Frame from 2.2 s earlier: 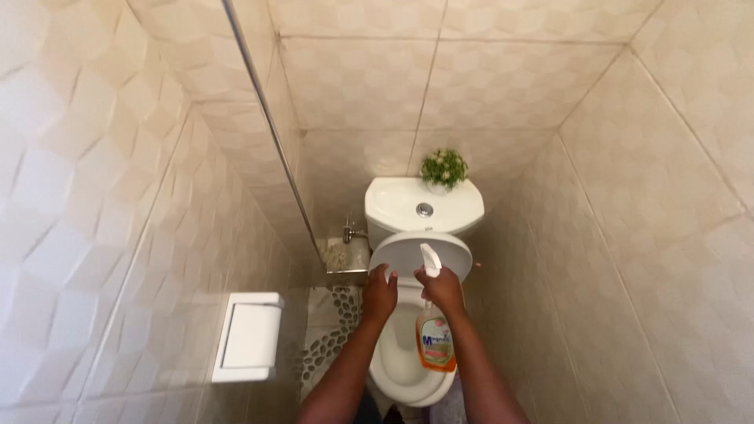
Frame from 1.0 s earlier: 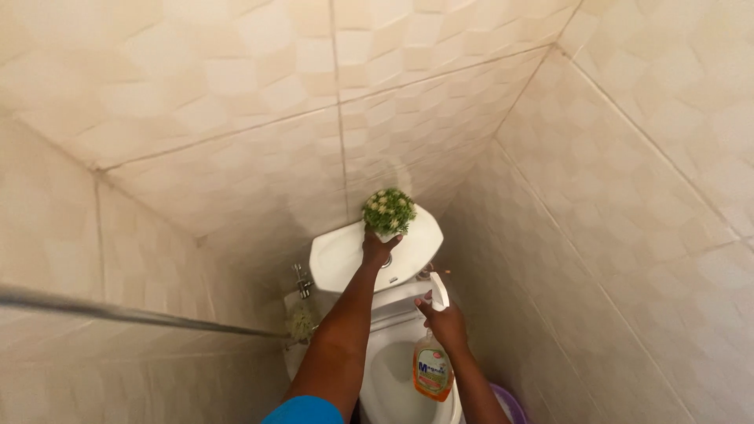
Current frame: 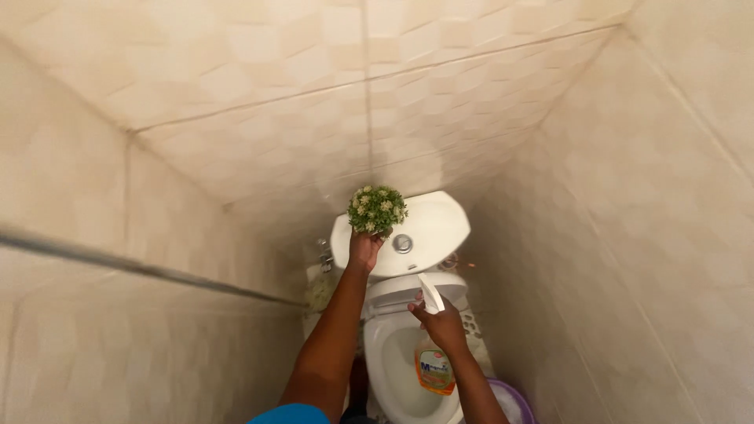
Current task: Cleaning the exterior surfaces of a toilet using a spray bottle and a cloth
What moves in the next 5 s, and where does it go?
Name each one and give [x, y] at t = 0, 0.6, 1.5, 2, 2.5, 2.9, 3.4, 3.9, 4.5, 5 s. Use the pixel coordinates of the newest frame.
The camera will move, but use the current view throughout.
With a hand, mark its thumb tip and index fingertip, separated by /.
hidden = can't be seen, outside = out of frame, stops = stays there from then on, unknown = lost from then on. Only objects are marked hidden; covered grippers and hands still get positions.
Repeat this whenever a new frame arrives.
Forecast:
spray bottle of orange cleaner: [434, 351] [416, 354] hidden hidden [481, 356] [408, 344] [396, 337] [392, 328] [434, 332] [456, 337]
small green potted plant: [377, 212] [317, 301] [338, 308] [340, 294] [337, 286] stops
left hand: [373, 236]/[364, 215] [318, 321]/[307, 313] [345, 327]/[344, 330] [341, 302]/[342, 297] [358, 299]/[355, 295] [340, 261]/[320, 250] [372, 264]/[343, 241] [372, 268]/[338, 239] [397, 277]/[361, 246] [392, 277]/[361, 245]
right hand: [411, 305]/[417, 302] [397, 319]/[405, 305] unknown

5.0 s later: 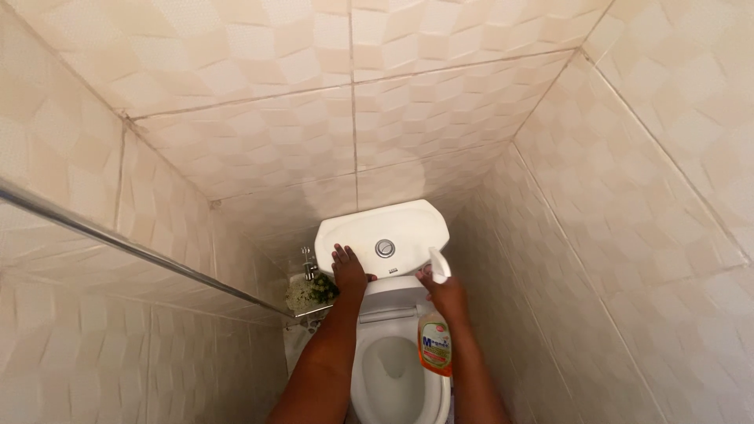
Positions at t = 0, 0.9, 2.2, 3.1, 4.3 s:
spray bottle of orange cleaner: [436, 330] [439, 363] outside outside outside
white toilet lid: [395, 291] [395, 291] [402, 300] [395, 307] [395, 365]
left hand: [376, 278]/[347, 246] [369, 277]/[350, 248] [360, 297]/[357, 285] [373, 369]/[375, 362] outside/[425, 420]
right hand: [418, 274]/[425, 276] [419, 313]/[428, 310] [439, 392]/[450, 394] outside outside

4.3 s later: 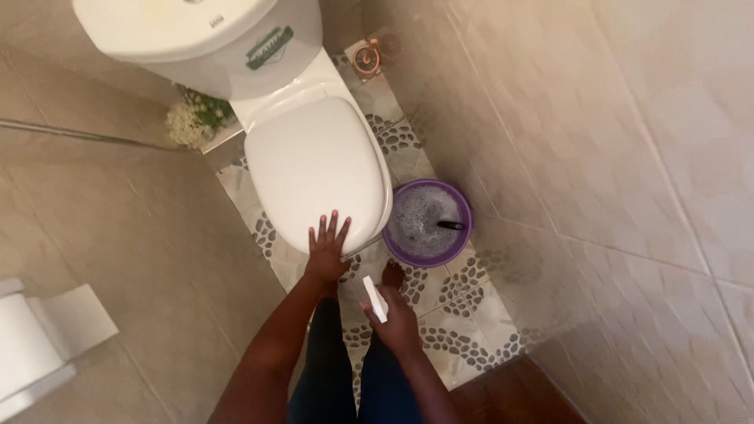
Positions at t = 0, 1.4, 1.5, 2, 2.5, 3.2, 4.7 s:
spray bottle of orange cleaner: [379, 311] [398, 257] [398, 241] [375, 223] [380, 238] [400, 278] [356, 277]
white toilet lid: [313, 172] [329, 181] stops
left hand: [350, 263]/[349, 218] [363, 230]/[353, 211] [365, 231]/[353, 211] [323, 187]/[294, 172] [311, 183]/[293, 170] [308, 188]/[310, 182] [320, 212]/[324, 203]
right hand: [364, 304]/[375, 289] [359, 243]/[370, 234] [355, 223]/[374, 218] [324, 205]/[337, 197] [335, 215]/[346, 207] [368, 254]/[378, 251] [312, 257]/[328, 249]

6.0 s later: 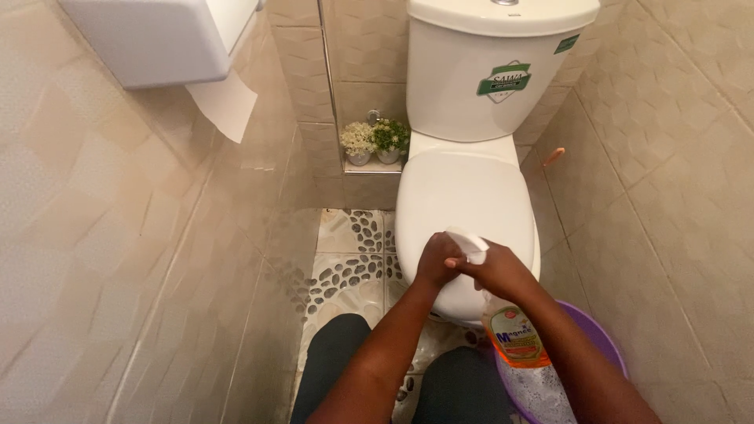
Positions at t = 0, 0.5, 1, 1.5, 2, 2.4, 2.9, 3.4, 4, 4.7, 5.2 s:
spray bottle of orange cleaner: [507, 318] [507, 382] [546, 409] [553, 364] [537, 330] [609, 366] outside outside outside outside outside
left hand: [462, 254]/[461, 256] [437, 230]/[433, 207] [459, 247]/[449, 220] [479, 255]/[458, 227] [479, 251]/[460, 225] [476, 255]/[459, 225] [477, 256]/[463, 226] [486, 259]/[474, 229] [489, 260]/[477, 231] [485, 260]/[472, 231] [491, 258]/[478, 229]
right hand: [448, 263]/[465, 260] [453, 323]/[468, 316] [512, 343]/[522, 346] [543, 296]/[549, 304] [508, 264]/[520, 268] [615, 318]/[632, 320] outside outside outside [492, 357]/[498, 363] [536, 357]/[547, 352]

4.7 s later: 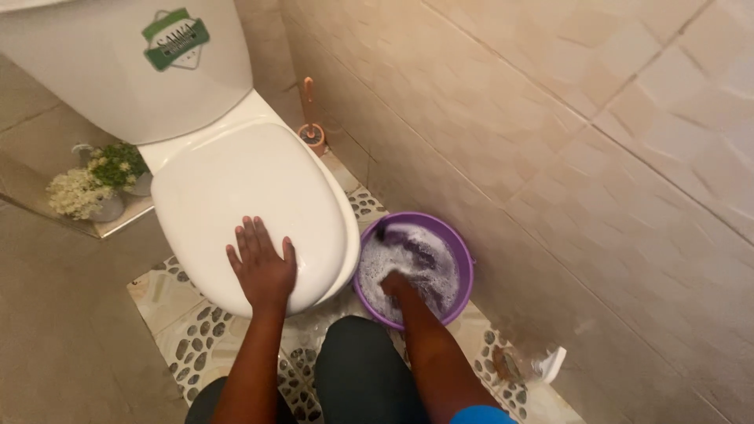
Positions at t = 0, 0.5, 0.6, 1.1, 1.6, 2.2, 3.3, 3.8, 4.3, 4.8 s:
pink scouring sponge: hidden hidden hidden hidden hidden hidden [306, 212] [280, 182] [295, 211] [245, 145]
black-handled scrub brush: [381, 231] [381, 231] [381, 231] [399, 238] [420, 246] [462, 294] hidden hidden hidden hidden
left hand: [286, 241]/[256, 221] [291, 234]/[262, 215] [292, 232]/[263, 214] [293, 233]/[264, 215] [297, 234]/[268, 215] [296, 231]/[266, 212] [291, 241]/[265, 221] [265, 235]/[226, 226] [241, 244]/[214, 230] [241, 244]/[210, 234]
right hand: [380, 290]/[388, 289] [409, 262]/[414, 252] [415, 279]/[421, 274] [397, 283]/[395, 276] [407, 256]/[412, 251] [394, 261]/[396, 263] [314, 230]/[313, 223] [267, 181]/[267, 170] [294, 225]/[279, 209] [228, 151]/[223, 139]

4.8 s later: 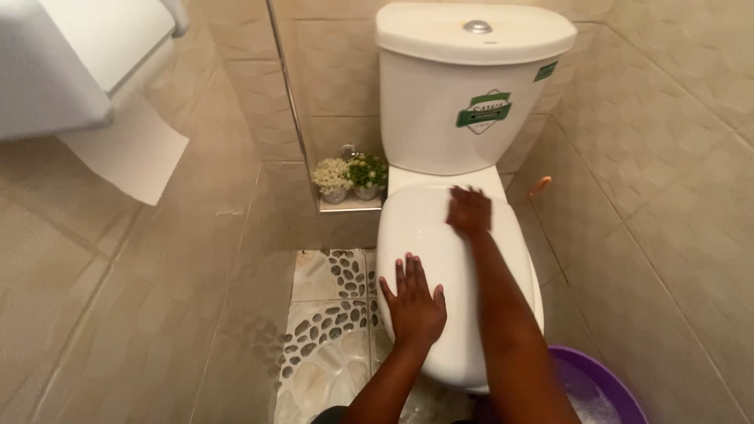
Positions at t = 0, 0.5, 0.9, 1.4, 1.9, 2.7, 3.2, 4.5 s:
pink scouring sponge: [464, 203] [441, 256] [510, 248] [463, 228] [501, 244] [463, 274] [403, 245] [521, 286]
left hand: [439, 286]/[416, 260] [427, 291]/[408, 263] [457, 272]/[435, 246] [452, 261]/[444, 234] [454, 270]/[445, 244] [386, 286]/[375, 279] [382, 288]/[385, 294] [432, 338]/[406, 290]
right hand: [449, 201]/[449, 189] [430, 272]/[423, 254] [501, 254]/[509, 238] [449, 236]/[454, 217] [487, 247]/[493, 231] [444, 289]/[445, 262] [393, 263]/[396, 240] [501, 294]/[510, 270]

